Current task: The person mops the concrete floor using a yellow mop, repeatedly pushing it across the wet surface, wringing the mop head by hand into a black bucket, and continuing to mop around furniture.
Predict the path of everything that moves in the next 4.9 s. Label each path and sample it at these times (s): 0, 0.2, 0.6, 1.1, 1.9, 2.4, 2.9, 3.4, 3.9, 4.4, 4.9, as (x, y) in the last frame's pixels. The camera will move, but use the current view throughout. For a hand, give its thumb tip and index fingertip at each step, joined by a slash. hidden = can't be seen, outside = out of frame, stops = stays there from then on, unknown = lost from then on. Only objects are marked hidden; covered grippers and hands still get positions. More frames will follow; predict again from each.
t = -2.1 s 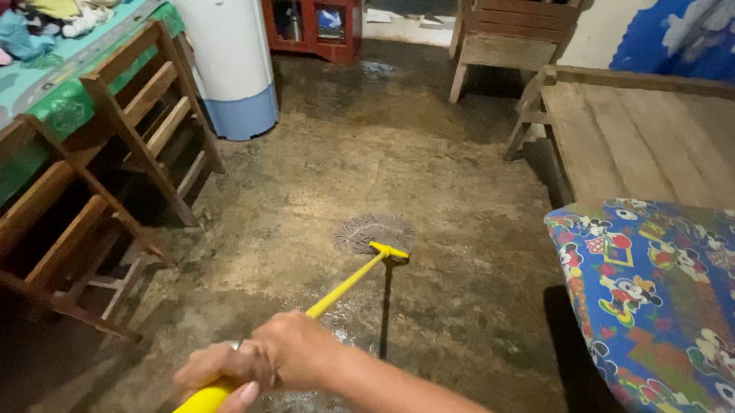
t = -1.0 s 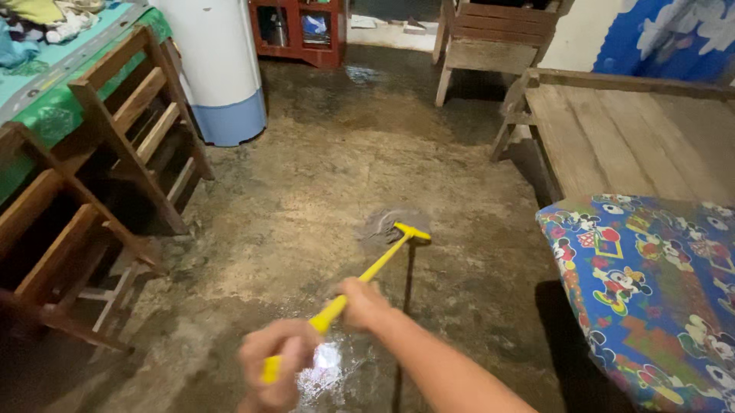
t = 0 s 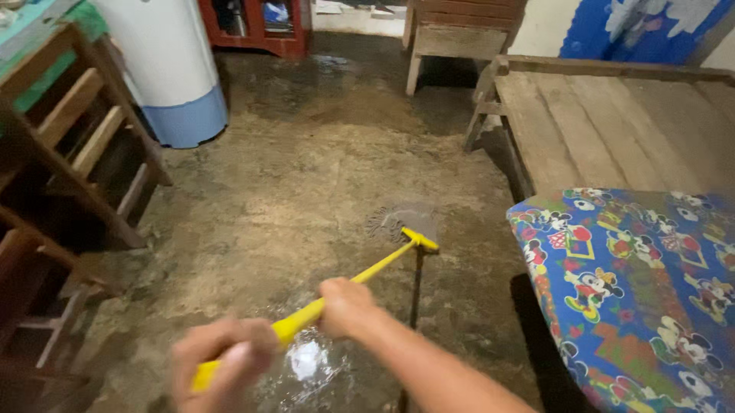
yellow mop: (361, 278) (372, 266) (423, 218) (435, 210) (289, 269) (306, 244) (336, 207) (362, 181) (399, 157) (404, 161) (390, 129)
left hand: (242, 354)/(256, 355) (238, 336)/(250, 343) (366, 264)/(369, 263) (380, 247)/(386, 246) (180, 369)/(186, 386) (292, 306)/(291, 316) (337, 258)/(332, 267) (346, 213)/(349, 225) (382, 179)/(380, 193) (404, 181)/(402, 196) (391, 143)/(386, 154)
right hand: (325, 319)/(326, 309) (326, 306)/(330, 302) (382, 251)/(390, 250) (392, 242)/(400, 246) (239, 310)/(260, 312) (279, 305)/(291, 289) (306, 257)/(321, 258) (318, 227)/(333, 237) (357, 211)/(362, 212) (374, 211)/(374, 206) (361, 173)/(362, 172)

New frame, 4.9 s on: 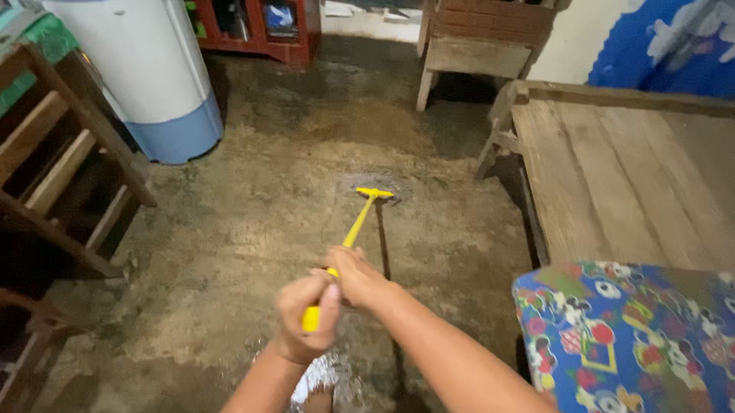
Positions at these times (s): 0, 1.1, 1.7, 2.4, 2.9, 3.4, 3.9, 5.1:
yellow mop: (353, 235) (338, 184) (326, 162) (327, 165) (336, 161) (356, 168) (364, 188) (472, 298)
left hand: (335, 287)/(329, 300) (312, 220)/(309, 227) (280, 188)/(275, 201) (276, 193)/(264, 209) (269, 193)/(261, 203) (265, 172)/(258, 190) (228, 166)/(208, 184) (438, 406)/(415, 408)
right hand: (318, 276)/(322, 271) (315, 236)/(321, 234) (313, 218)/(306, 206) (300, 223)/(309, 214) (303, 208)/(315, 209) (326, 210)/(324, 203) (329, 227)/(327, 215) (438, 293)/(435, 299)

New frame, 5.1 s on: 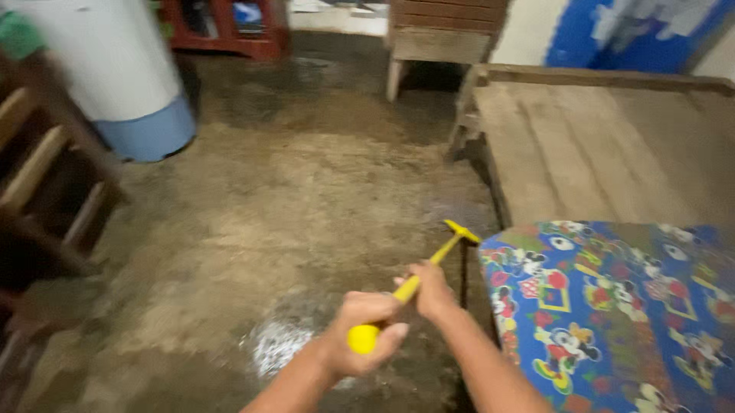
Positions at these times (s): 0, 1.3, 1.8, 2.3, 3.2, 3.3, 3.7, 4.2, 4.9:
yellow mop: (438, 257) outside outside outside outside outside (346, 400) outside outside
left hand: (402, 331)/(383, 335) outside outside outside outside outside outside outside outside
right hand: (413, 263)/(410, 268) outside outside outside outside outside (319, 381)/(326, 376) outside outside

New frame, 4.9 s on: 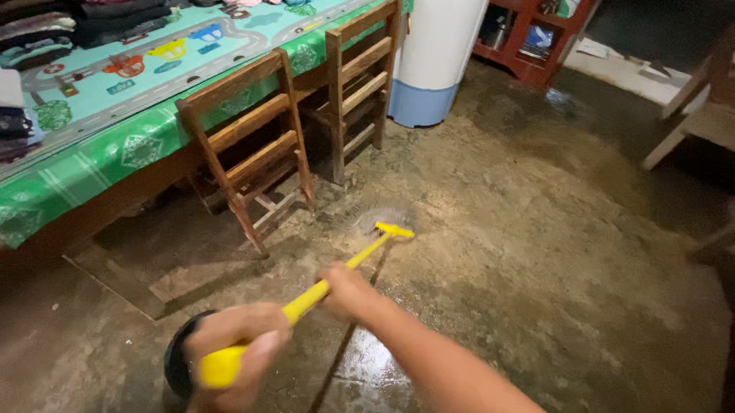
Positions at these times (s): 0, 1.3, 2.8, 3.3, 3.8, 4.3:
yellow mop: (355, 262) (438, 279) (557, 233) (566, 243) (551, 255) (554, 268)
left hand: (269, 339)/(269, 345) (318, 302)/(313, 318) (534, 263)/(525, 275) (529, 255)/(521, 273) (499, 275)/(491, 293) (524, 306)/(516, 316)
right hand: (319, 299)/(318, 289) (389, 303)/(388, 297) (505, 269)/(501, 260) (495, 268)/(499, 271) (487, 288)/(489, 280) (496, 291)/(495, 288)

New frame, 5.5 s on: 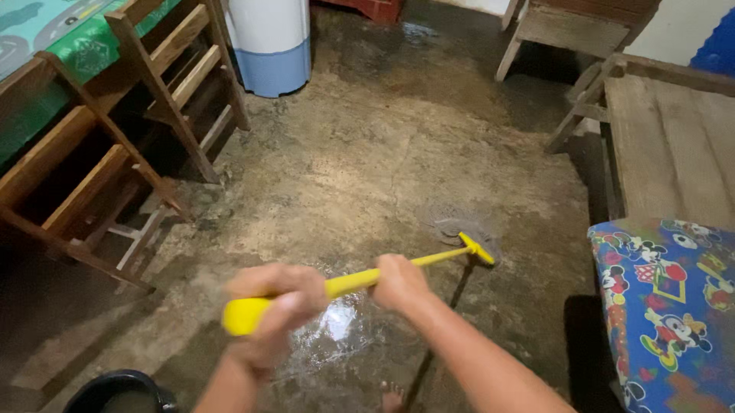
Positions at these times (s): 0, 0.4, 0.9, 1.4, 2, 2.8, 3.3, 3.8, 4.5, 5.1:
yellow mop: (418, 262) (383, 262) (187, 286) (176, 297) (246, 295) outside outside outside outside outside
left hand: (294, 300)/(296, 311) (253, 320)/(261, 339) outside outside outside outside outside outside outside outside
right hand: (374, 289)/(378, 280) (344, 279)/(353, 279) (183, 336)/(174, 322) (156, 355)/(175, 338) (230, 347)/(250, 332) outside outside outside outside outside

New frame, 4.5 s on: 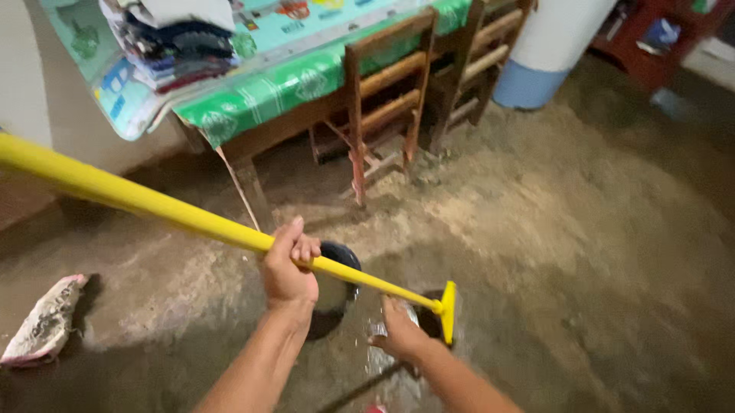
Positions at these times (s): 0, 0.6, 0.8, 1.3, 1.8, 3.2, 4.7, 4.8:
yellow mop: (319, 263) (284, 227) (277, 214) (237, 172) (246, 189) (262, 187) (271, 177) (274, 184)
left hand: (295, 224)/(288, 252) (249, 154)/(237, 189) (272, 174)/(269, 190) (188, 97)/(197, 135) (224, 141)/(222, 166) (266, 168)/(258, 175) (292, 168)/(283, 180) (294, 198)/(291, 202)
right hand: (369, 343)/(385, 291) (374, 288)/(372, 278) (372, 287)/(365, 277) (252, 196)/(251, 171) (327, 224)/(334, 216) (355, 251)/(362, 241) (357, 254)/(365, 211) (358, 256)/(366, 213)

